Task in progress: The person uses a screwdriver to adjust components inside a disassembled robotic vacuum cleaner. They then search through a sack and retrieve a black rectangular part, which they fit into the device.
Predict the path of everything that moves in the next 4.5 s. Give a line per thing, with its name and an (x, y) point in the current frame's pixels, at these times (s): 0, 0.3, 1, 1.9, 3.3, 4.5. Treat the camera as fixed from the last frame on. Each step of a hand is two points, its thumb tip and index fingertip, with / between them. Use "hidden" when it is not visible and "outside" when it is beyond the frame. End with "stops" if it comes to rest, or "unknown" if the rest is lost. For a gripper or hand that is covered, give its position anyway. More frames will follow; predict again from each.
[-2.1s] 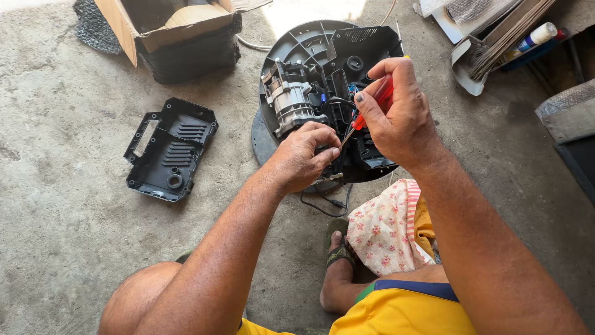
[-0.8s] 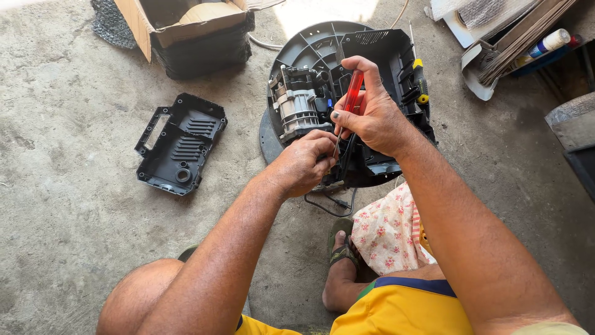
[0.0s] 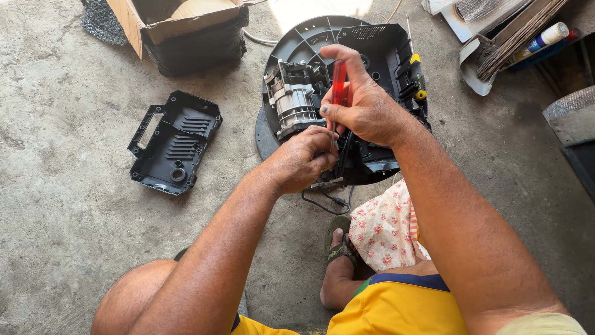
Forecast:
red-handled screwdriver: (337, 98) (354, 91) (361, 145) (355, 101) (351, 111) (352, 100)
left hand: (334, 161)/(338, 160) (340, 151)/(341, 149) (323, 161)/(333, 147) (320, 164)/(335, 145) (320, 163)/(338, 159) (322, 164)/(337, 153)
right hand: (324, 109)/(327, 51) (339, 103)/(349, 46) (345, 153)/(363, 115) (344, 113)/(351, 61) (336, 126)/(342, 81) (340, 117)/(343, 69)

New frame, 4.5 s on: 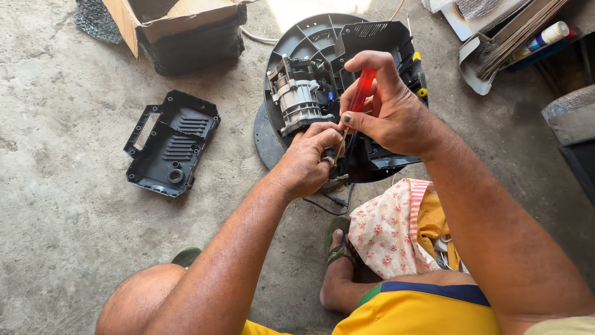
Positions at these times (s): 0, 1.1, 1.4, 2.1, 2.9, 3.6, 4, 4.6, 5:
red-handled screwdriver: (358, 100) (341, 99) (344, 100) (351, 156) (346, 137) (414, 124) (403, 127) stops
right hand: (345, 118)/(349, 69) (334, 113)/(326, 65) (334, 114)/(330, 67) (334, 166)/(342, 143) (336, 149)/(337, 115) (406, 119)/(441, 91) (396, 122)/(424, 94) stops

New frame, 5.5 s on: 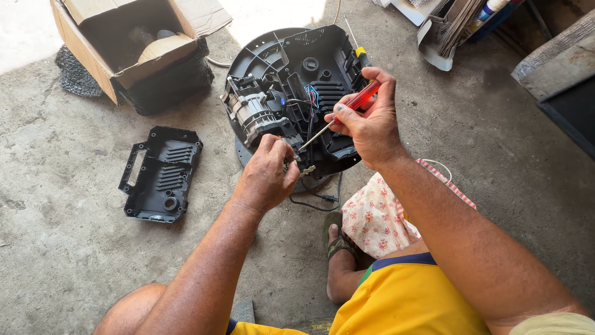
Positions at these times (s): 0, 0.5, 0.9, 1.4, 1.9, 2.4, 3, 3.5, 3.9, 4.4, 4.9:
red-handled screwdriver: (347, 110) (393, 103) (387, 114) (381, 119) (377, 131) stops
left hand: (293, 164)/(289, 157) (297, 167)/(293, 155) (297, 163)/(298, 158) (296, 160)/(298, 153) (295, 161)/(295, 155) (296, 162)/(299, 153) (293, 157)/(294, 146) (289, 169)/(285, 160) (289, 172)/(286, 169) (287, 164)/(283, 165) (282, 160)/(280, 160)
right hand: (339, 108)/(361, 75) (388, 94)/(418, 62) (393, 102)/(409, 89) (387, 108)/(401, 101) (346, 138)/(347, 125) (305, 159)/(303, 153) (302, 158)/(303, 153) (302, 162)/(303, 155) (302, 160)/(302, 152) (302, 160)/(301, 154) (301, 155)/(302, 150)

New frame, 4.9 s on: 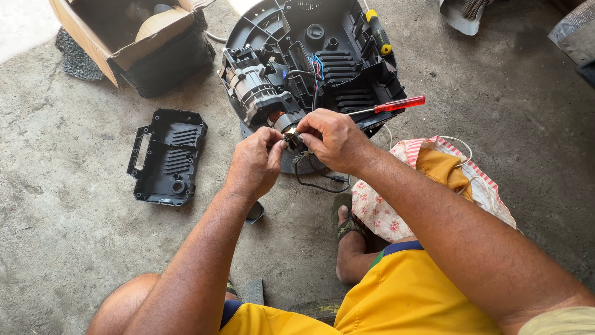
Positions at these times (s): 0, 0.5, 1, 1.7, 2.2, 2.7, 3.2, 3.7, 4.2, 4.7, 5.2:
red-handled screwdriver: (386, 107) (386, 107) (386, 107) (386, 107) (386, 107) (384, 108) (358, 139) (356, 141) (350, 132) (345, 132) (346, 129)
left hand: (283, 144)/(281, 144) (282, 147)/(279, 139) (297, 144)/(298, 133) (293, 141)/(294, 132) (296, 143)/(297, 133) (297, 138)/(298, 131) (299, 136)/(301, 130) (301, 138)/(304, 129) (301, 142)/(309, 138) (319, 162)/(311, 141) (318, 160)/(313, 142)
right hand: (303, 138)/(303, 132) (304, 142)/(303, 136) (310, 143)/(308, 135) (308, 142)/(306, 134) (324, 123)/(322, 116) (391, 103)/(384, 103) (356, 142)/(349, 137) (354, 141)/(349, 147) (353, 131)/(348, 139) (328, 140)/(353, 136) (331, 139)/(353, 132)

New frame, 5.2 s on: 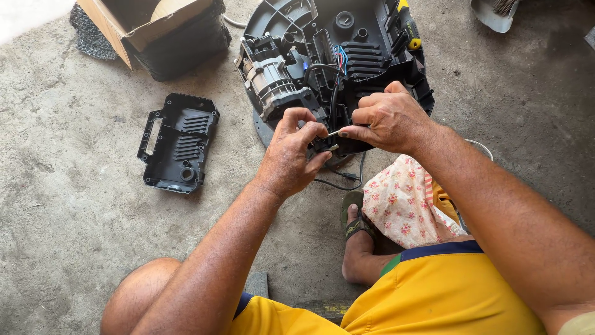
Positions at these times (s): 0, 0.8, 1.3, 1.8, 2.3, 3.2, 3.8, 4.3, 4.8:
red-handled screwdriver: (358, 128) (362, 116) (387, 111) (380, 104) stops
left hand: (329, 158)/(325, 139) (330, 162)/(321, 125) (310, 143)/(311, 135) (297, 136)/(301, 123) (302, 146)/(302, 132) (305, 146)/(304, 129) (300, 148)/(302, 138) stops
right hand: (343, 137)/(365, 131) (357, 123)/(379, 125) (382, 121)/(383, 108) (332, 145)/(324, 124) (315, 142)/(311, 136) (311, 149)/(311, 143) (307, 147)/(307, 138) (307, 151)/(308, 141) (309, 153)/(310, 140)

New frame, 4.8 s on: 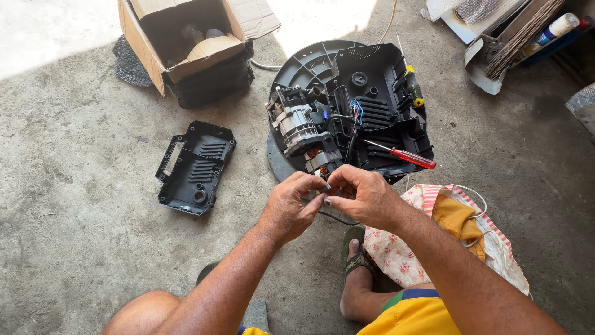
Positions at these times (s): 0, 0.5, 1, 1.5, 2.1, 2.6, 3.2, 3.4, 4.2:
left hand: (324, 196)/(324, 189) (327, 198)/(326, 189) (329, 203)/(325, 183) (320, 211)/(318, 193) (356, 238)/(352, 223) (367, 261)/(369, 242) (353, 193)/(352, 184) (374, 176)/(371, 167) outside
right hand: (329, 202)/(330, 189) (335, 202)/(336, 179) (372, 204)/(374, 166) (400, 229)/(401, 187) (523, 319)/(512, 265) (428, 223)/(425, 201) (381, 221)/(385, 207) (403, 218)/(411, 203) unknown

